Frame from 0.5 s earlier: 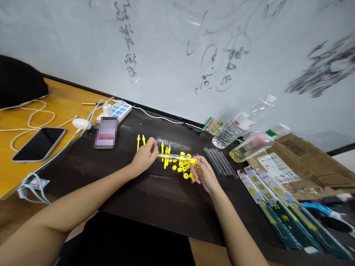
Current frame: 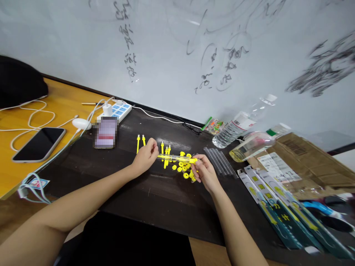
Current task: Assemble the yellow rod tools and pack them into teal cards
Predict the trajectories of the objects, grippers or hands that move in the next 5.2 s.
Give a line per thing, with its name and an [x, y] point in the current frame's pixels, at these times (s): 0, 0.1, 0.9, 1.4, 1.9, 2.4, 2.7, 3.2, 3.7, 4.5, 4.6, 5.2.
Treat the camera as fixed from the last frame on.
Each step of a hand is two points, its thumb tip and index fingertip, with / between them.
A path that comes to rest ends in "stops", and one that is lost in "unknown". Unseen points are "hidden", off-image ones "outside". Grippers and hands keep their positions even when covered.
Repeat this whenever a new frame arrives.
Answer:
clear tube tool with yellow rod: [176, 158] [177, 158] [179, 161] [179, 164] [175, 167] [186, 159] [185, 159] [182, 156] [183, 154] [183, 156] stops
left hand: [156, 148]/[156, 150] [156, 148]/[156, 150] [170, 163]/[169, 162] [168, 156]/[169, 156] [155, 173]/[154, 168] [165, 160]/[165, 158] [168, 161]/[169, 161] [164, 156]/[166, 155] stops
right hand: [196, 161]/[195, 159] [197, 162]/[196, 159] [198, 160]/[196, 157] [193, 161]/[191, 158] [191, 161]/[191, 160] [203, 157]/[202, 155] [205, 157]/[201, 154] [206, 156]/[204, 157] [206, 158]/[205, 153] [206, 157]/[205, 155] [203, 157]/[204, 155] [202, 157]/[202, 157]

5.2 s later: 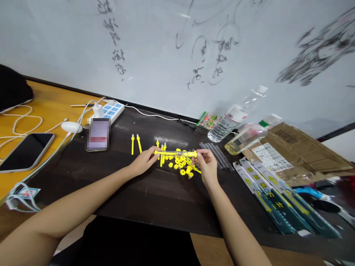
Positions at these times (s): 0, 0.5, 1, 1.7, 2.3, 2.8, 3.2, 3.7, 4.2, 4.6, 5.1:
clear tube tool with yellow rod: [175, 154] [170, 155] [167, 147] [172, 152] stops
yellow plastic end cap: hidden hidden [183, 164] [196, 153] [193, 154] [192, 156] stops
left hand: [159, 155]/[162, 152] [158, 157]/[156, 155] [154, 149]/[153, 148] [156, 152]/[155, 150] stops
right hand: [197, 153]/[197, 153] [192, 156]/[191, 157] [183, 166]/[180, 164] [197, 154]/[197, 151] [194, 156]/[194, 153] [193, 155]/[193, 155] [195, 154]/[194, 161] stops

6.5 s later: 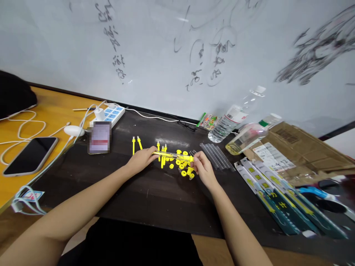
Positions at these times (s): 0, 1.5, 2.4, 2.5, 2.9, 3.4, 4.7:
clear tube tool with yellow rod: [171, 155] [171, 156] [171, 158] [172, 157] [172, 157] [171, 157] [180, 165]
yellow plastic end cap: [191, 159] [192, 160] [191, 162] [192, 162] [192, 161] [192, 158] [199, 155]
right hand: [194, 158]/[194, 163] [194, 158]/[193, 161] [194, 157]/[193, 168] [194, 157]/[193, 165] [193, 158]/[193, 168] [190, 159]/[191, 155] [198, 155]/[194, 154]

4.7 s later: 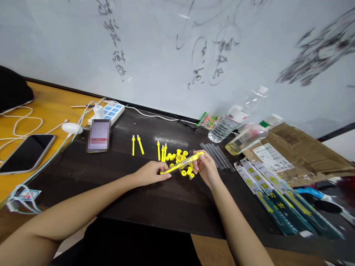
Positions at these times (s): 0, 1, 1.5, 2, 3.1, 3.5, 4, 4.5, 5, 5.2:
clear tube tool with yellow rod: [181, 164] [179, 164] [179, 166] [174, 167] [177, 167] [176, 167] [177, 168] [166, 155] [173, 163] [179, 170]
yellow plastic end cap: [200, 154] [198, 155] [197, 156] [191, 160] [193, 161] [192, 160] [193, 161] [175, 142] [184, 153] [193, 166]
left hand: [171, 176]/[167, 176] [170, 176]/[166, 173] [171, 180]/[168, 173] [171, 174]/[174, 168] [181, 171]/[190, 160] [180, 172]/[188, 158] [181, 172]/[191, 160] [169, 156]/[171, 142] [175, 169]/[183, 155] [179, 174]/[190, 165]
right hand: [200, 155]/[195, 154] [200, 154]/[197, 154] [197, 157]/[195, 155] [190, 162]/[187, 158] [193, 163]/[190, 159] [191, 165]/[187, 159] [193, 164]/[190, 159] [194, 162]/[190, 152] [193, 162]/[188, 156] [197, 161]/[191, 157]

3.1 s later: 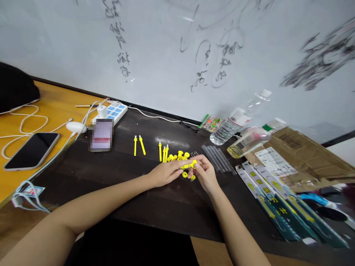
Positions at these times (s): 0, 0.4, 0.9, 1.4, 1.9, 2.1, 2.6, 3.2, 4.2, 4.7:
clear tube tool with yellow rod: [179, 168] [178, 168] [179, 169] [168, 156] [174, 164] [180, 171] [172, 160] [175, 166] stops
yellow plastic end cap: [194, 163] [194, 162] [195, 163] [177, 143] [185, 155] [195, 168] [182, 152] [189, 158] stops
left hand: [182, 172]/[192, 162] [181, 173]/[189, 160] [182, 174]/[193, 162] [171, 157]/[172, 143] [176, 170]/[184, 157] [180, 175]/[191, 167] [173, 164]/[179, 152] [177, 169]/[186, 158] [179, 169]/[185, 154] [179, 170]/[186, 155]

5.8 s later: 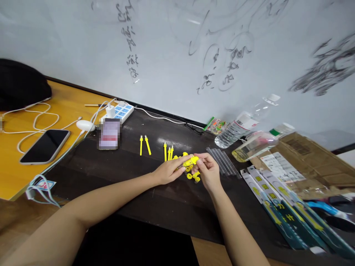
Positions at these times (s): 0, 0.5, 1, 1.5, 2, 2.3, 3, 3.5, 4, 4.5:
clear tube tool with yellow rod: [180, 166] [181, 166] [183, 168] [180, 166] [181, 165] [181, 166] [181, 168] [181, 166] [165, 170] [164, 172]
yellow plastic end cap: [195, 160] [195, 159] [197, 161] [195, 160] [196, 158] [197, 159] [196, 162] [196, 161] [181, 156] [180, 159]
left hand: [185, 170]/[193, 156] [184, 170]/[192, 155] [184, 172]/[194, 158] [184, 170]/[192, 157] [184, 170]/[192, 156] [185, 171]/[194, 157] [185, 172]/[193, 158] [184, 171]/[192, 157] [178, 157]/[178, 156] [179, 161]/[179, 158]
right hand: [197, 160]/[196, 157] [198, 161]/[194, 155] [196, 161]/[199, 163] [197, 161]/[195, 158] [198, 161]/[195, 157] [197, 161]/[201, 161] [197, 161]/[200, 163] [197, 161]/[197, 159] [212, 162]/[212, 163] [206, 160]/[204, 159]

